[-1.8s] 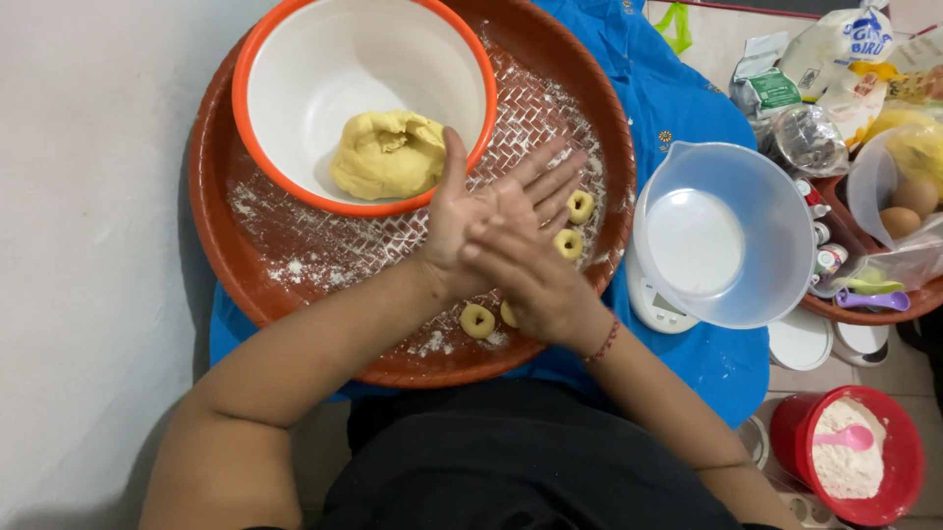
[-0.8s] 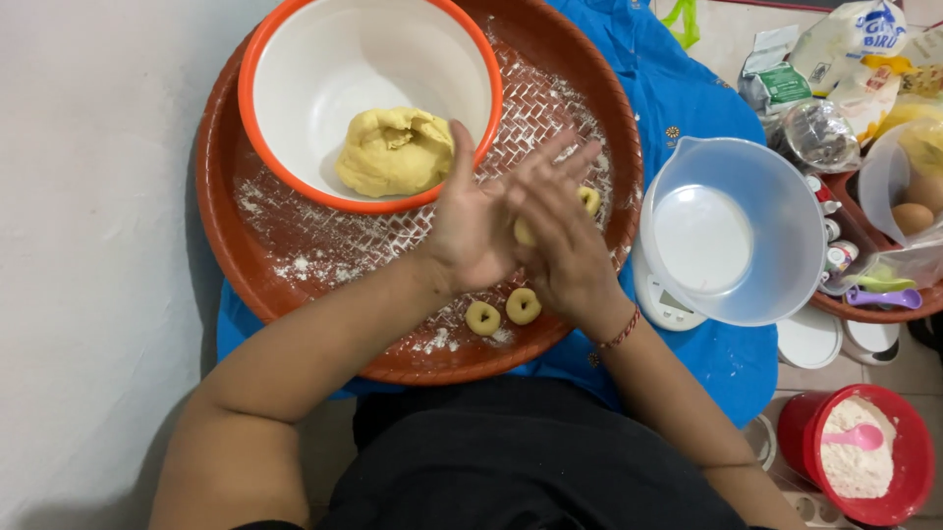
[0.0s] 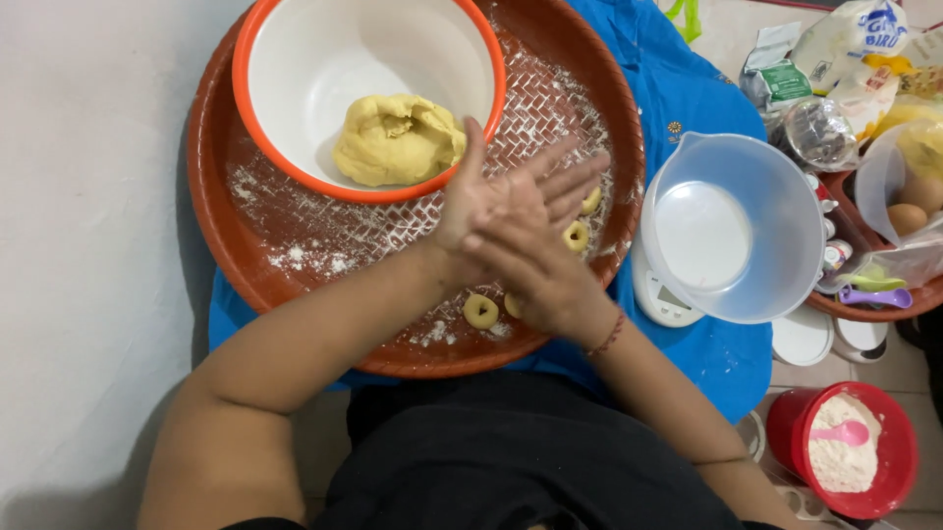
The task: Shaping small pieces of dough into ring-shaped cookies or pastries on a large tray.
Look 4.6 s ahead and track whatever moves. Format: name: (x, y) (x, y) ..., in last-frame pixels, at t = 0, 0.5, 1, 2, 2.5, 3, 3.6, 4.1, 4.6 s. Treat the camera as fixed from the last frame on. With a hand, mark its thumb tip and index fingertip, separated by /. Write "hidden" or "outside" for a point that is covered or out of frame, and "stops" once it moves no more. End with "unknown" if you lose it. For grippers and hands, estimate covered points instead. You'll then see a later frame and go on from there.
small yellow dough piece: hidden hidden hidden (533, 219) (541, 217) (556, 223) (536, 223) (521, 224) (498, 205)
left hand: (461, 118)/(580, 136) (451, 114)/(576, 125) (449, 110)/(577, 121) (446, 107)/(574, 111) (453, 111)/(583, 126) (476, 119)/(595, 140) (487, 131)/(592, 163) (467, 121)/(584, 152) (438, 111)/(562, 109)
right hand: (488, 269)/(474, 236) (493, 272)/(482, 230) (505, 263)/(492, 221) (510, 253)/(519, 183) (520, 242)/(528, 177) (538, 245)/(538, 194) (493, 279)/(490, 220) (542, 261)/(563, 156) (491, 308)/(512, 203)

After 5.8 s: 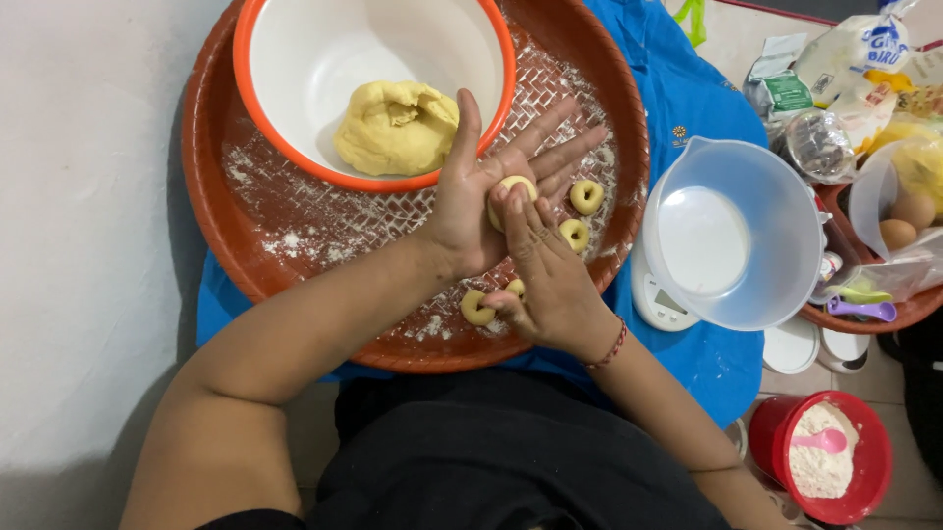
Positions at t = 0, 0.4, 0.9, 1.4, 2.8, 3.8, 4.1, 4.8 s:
small yellow dough piece: (511, 197) (509, 198) (511, 198) (528, 213) (581, 186) (581, 185) (582, 192) (578, 193)
left hand: (460, 100)/(572, 94) (444, 96)/(566, 87) (454, 98)/(568, 90) (486, 109)/(584, 99) (577, 196)/(576, 180) (575, 200)/(573, 191) (576, 209)/(569, 195) (579, 193)/(573, 175)
right hand: (491, 295)/(509, 196) (520, 302)/(536, 186) (533, 295)/(560, 191) (544, 231)/(563, 169) (582, 197)/(589, 188) (579, 198)/(584, 197) (583, 203)/(584, 206) (631, 184)/(569, 198)

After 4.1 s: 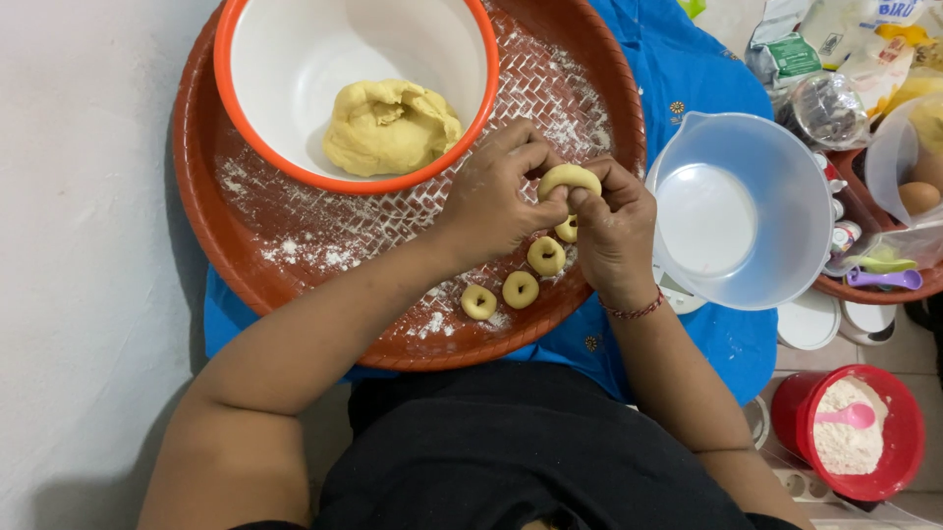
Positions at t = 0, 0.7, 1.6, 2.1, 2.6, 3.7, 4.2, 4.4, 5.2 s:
left hand: (563, 198)/(556, 184) (564, 181)/(559, 162) (572, 202)/(564, 151) (573, 193)/(578, 163) (561, 208)/(564, 143) (551, 173)/(559, 160) (566, 191)/(562, 156) (564, 186)/(563, 137) (563, 180)/(555, 118)
right hand: (570, 191)/(573, 195) (618, 169)/(556, 187) (573, 184)/(571, 184) (588, 185)/(584, 179) (570, 189)/(572, 187) (571, 184)/(549, 192) (580, 176)/(577, 167) (562, 186)/(563, 178) (573, 182)/(578, 155)

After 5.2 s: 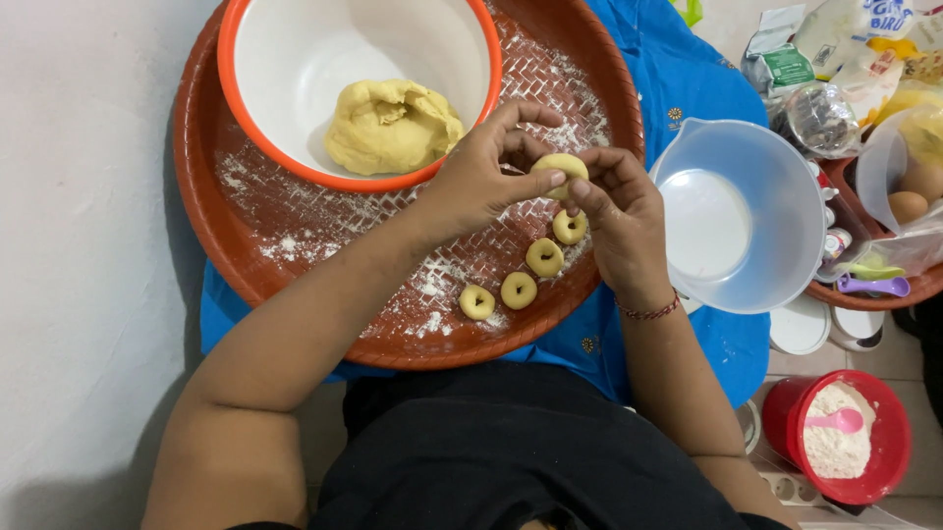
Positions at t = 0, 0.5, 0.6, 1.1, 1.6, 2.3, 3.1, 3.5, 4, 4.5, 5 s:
small yellow dough piece: (560, 171) (559, 172) (558, 172) (472, 254) (426, 305) (423, 290) (430, 305) stops
ragged yellow dough piece: hidden hidden hidden hidden hidden hidden hidden hidden (380, 76) (391, 76) (440, 29)
left hand: (564, 180)/(557, 119) (560, 188)/(558, 124) (555, 187)/(554, 121) (531, 134)/(532, 94) (522, 129)/(525, 92) (517, 119)/(518, 81) (387, 111)/(363, 74) (380, 105)/(366, 78) (354, 96)/(362, 78) (362, 99)/(374, 83) (354, 91)/(357, 72)
right hand: (573, 182)/(578, 156) (570, 182)/(580, 153) (567, 184)/(586, 154) (479, 265)/(484, 240) (451, 297)/(415, 285) (443, 357)/(402, 304) (535, 202)/(505, 205) (431, 124)/(423, 73) (400, 91)/(389, 74) (387, 86)/(383, 80) (446, 50)/(420, 24)

